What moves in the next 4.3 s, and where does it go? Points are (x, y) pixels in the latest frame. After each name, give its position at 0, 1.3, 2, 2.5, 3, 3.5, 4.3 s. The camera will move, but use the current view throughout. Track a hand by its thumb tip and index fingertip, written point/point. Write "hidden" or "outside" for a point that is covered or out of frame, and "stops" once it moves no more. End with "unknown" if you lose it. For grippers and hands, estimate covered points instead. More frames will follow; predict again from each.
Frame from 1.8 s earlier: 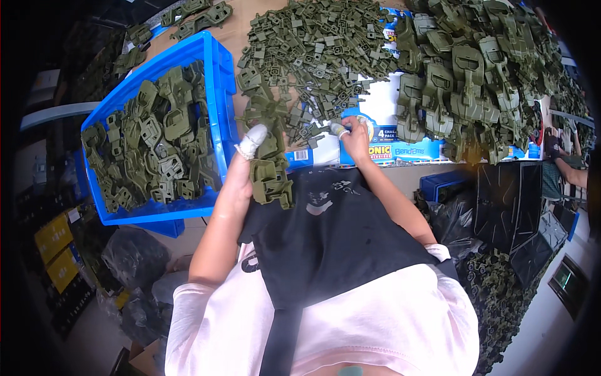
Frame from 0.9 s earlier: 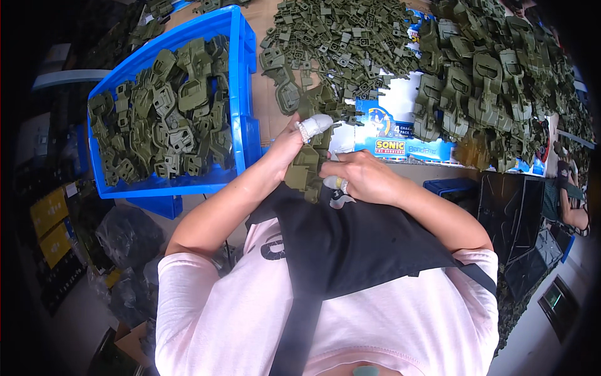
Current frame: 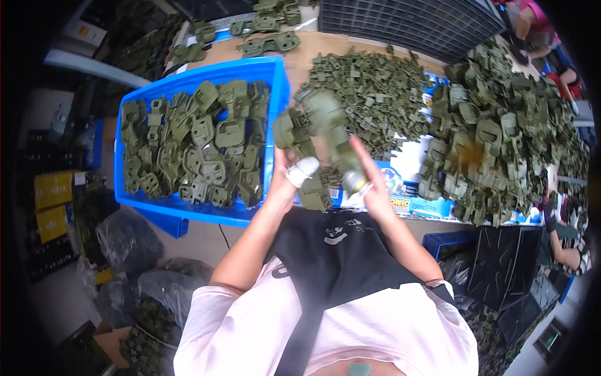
olive green plastic toy chassis: (301, 158) (337, 211) (340, 211) (342, 217) (372, 219) (430, 223) hidden
olive green plastic toy body shell: (335, 139) (348, 211) (343, 207) (350, 216) (387, 218) (447, 221) hidden
left hand: (315, 164)/(289, 130) (337, 221)/(363, 192) (321, 224)/(328, 179) (323, 222)/(338, 192) (358, 225)/(363, 171) (399, 224)/(413, 161) (324, 158)/(304, 125)
right hand: (345, 176)/(355, 138) (369, 224)/(358, 197) (334, 222)/(340, 181) (358, 216)/(334, 186) (386, 234)/(404, 179) (442, 247)/(464, 216) (550, 132)/(566, 121)

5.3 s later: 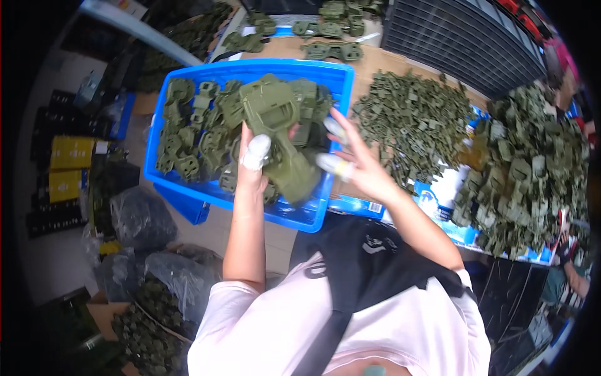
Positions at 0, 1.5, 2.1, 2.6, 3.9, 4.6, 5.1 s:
olive green plastic toy chassis: (278, 141) (350, 188) (383, 214) (384, 216) (389, 208) (365, 191) (335, 160)
olive green plastic toy body shell: (308, 113) (368, 157) (368, 157) (368, 157) (368, 157) (385, 151) (398, 146)
small olive green plastic insert: hidden (435, 168) (412, 196) (407, 202) hidden hidden hidden
left hand: (266, 134)/(262, 103) (352, 170)/(352, 162) (399, 206)/(403, 191) (393, 226)/(403, 202) (406, 191)/(404, 191) (368, 171)/(371, 170) (339, 157)/(327, 136)
right hand: (323, 163)/(331, 115) (440, 180)/(437, 168) (427, 217)/(418, 199) (419, 217)/(411, 204) (410, 243)/(396, 234) (397, 230)/(387, 207) (391, 177)/(404, 147)

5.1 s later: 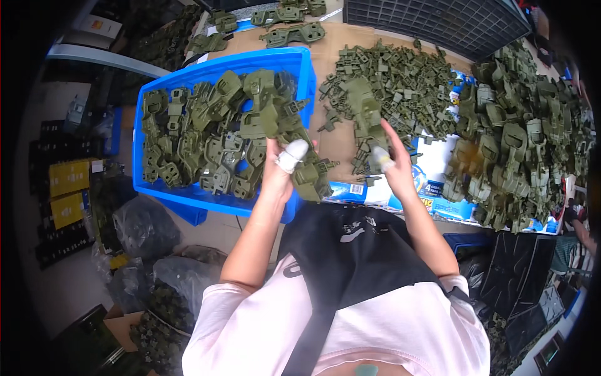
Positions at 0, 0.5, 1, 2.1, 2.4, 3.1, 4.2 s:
olive green plastic toy chassis: (298, 146) (342, 152) (368, 195) (362, 212) (362, 212) (367, 207) (395, 209)
olive green plastic toy body shell: (366, 122) (355, 145) (386, 198) (375, 212) (376, 213) (372, 201) (412, 208)
left hand: (299, 142)/(288, 121) (355, 149)/(342, 125) (369, 217)/(397, 179) (361, 222)/(387, 195) (358, 221)/(391, 194) (340, 215)/(355, 170) (382, 209)/(397, 172)
right hand: (366, 156)/(376, 122) (378, 192)/(392, 147) (395, 215)/(396, 178) (388, 222)/(381, 198) (391, 224)/(386, 196) (403, 213)/(411, 175) (420, 220)/(421, 173)

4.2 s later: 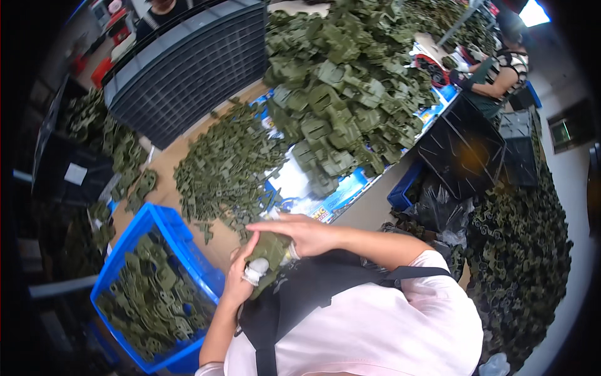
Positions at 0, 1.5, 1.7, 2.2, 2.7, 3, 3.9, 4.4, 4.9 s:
olive green plastic toy chassis: hidden hidden hidden (184, 257) (198, 284) (218, 272) (238, 280) (238, 281) (220, 265)
olive green plastic toy body shell: hidden hidden hidden (177, 248) (211, 228) (203, 236) stops
small olive green plastic insert: hidden hidden hidden hidden hidden (275, 195) (245, 248) (246, 251) hidden
left hand: (265, 266)/(252, 233) (149, 316)/(134, 326) (161, 296)/(145, 297) (193, 282)/(160, 273) (184, 291)/(197, 275) (204, 266)/(215, 255) (246, 272)/(236, 248) (251, 282)/(238, 257) (205, 254)/(213, 245)
right hand: (294, 247)/(249, 227) (424, 74)/(429, 66) (409, 84)/(407, 73) (219, 283)/(203, 231) (238, 231)/(228, 209) (284, 202)/(280, 195) (268, 246)/(249, 243) (262, 252)/(248, 252) (292, 220)/(278, 212)

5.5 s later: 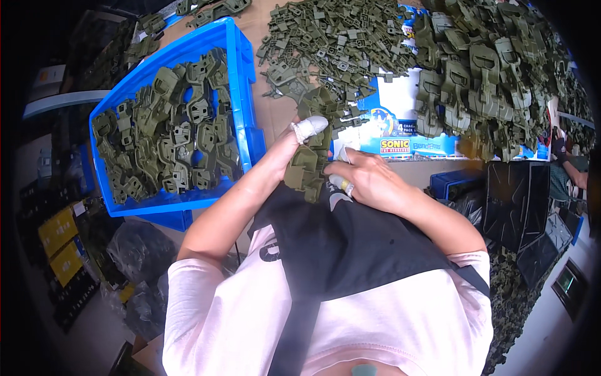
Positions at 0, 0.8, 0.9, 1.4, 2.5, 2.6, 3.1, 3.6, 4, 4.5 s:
olive green plastic toy chassis: (311, 146) (301, 154) (278, 138) (280, 112) (333, 165) (334, 165) (339, 171) (328, 164) (335, 160) (397, 170)
olive green plastic toy body shell: (287, 82) (287, 82) (287, 82) (304, 95) (342, 160) (344, 160) (343, 163) (324, 158) (336, 152) (401, 163)
small olive green plastic insert: (322, 172) (311, 180) hidden hidden hidden hidden hidden hidden hidden hidden
left hand: (322, 121)/(330, 123) (302, 128)/(308, 128) (267, 120)/(278, 115) (291, 105)/(262, 80) (323, 171)/(350, 134) (324, 174)/(349, 135) (324, 184)/(340, 115) (299, 184)/(317, 136) (323, 177)/(319, 115) (377, 168)/(396, 116)
right hand: (354, 183)/(330, 170) (331, 185)/(314, 176) (322, 146)/(311, 124) (320, 138)/(328, 93) (367, 174)/(358, 138) (364, 175)/(357, 142) (365, 176)/(361, 145) (319, 188)/(313, 133) (354, 160)/(339, 107) (420, 182)/(434, 125)

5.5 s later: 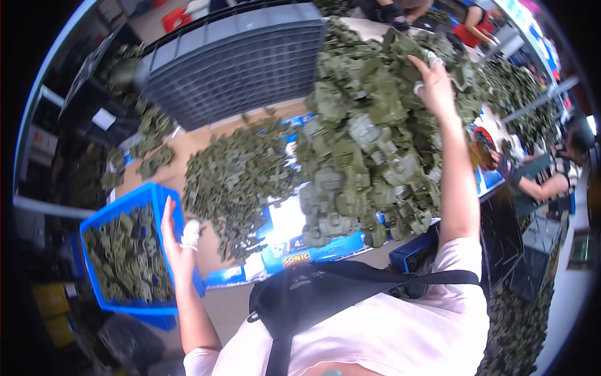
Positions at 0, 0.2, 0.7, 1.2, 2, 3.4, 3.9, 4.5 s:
olive green plastic toy chassis: hidden hidden hidden (123, 241) (176, 253) (290, 130) (298, 130) (267, 118)
olive green plastic toy shell: hidden hidden hidden hidden (178, 265) (256, 114) (265, 155) (266, 183)
assembled olive green toy body: hidden hidden hidden hidden hidden (342, 198) (313, 197) (318, 210)
left hand: (195, 225)/(171, 200) (170, 240)/(151, 219) (140, 269)/(128, 255) (130, 273)/(115, 262) (190, 288)/(151, 252) (244, 142)/(248, 120) (268, 148)/(277, 140) (241, 178)/(262, 168)
right hand: (426, 81)/(413, 54) (418, 70)/(394, 52) (358, 68)/(351, 66) (233, 217)/(212, 213) (198, 278)/(188, 240) (272, 137)/(304, 126) (277, 217)/(305, 173) (289, 115)/(271, 105)

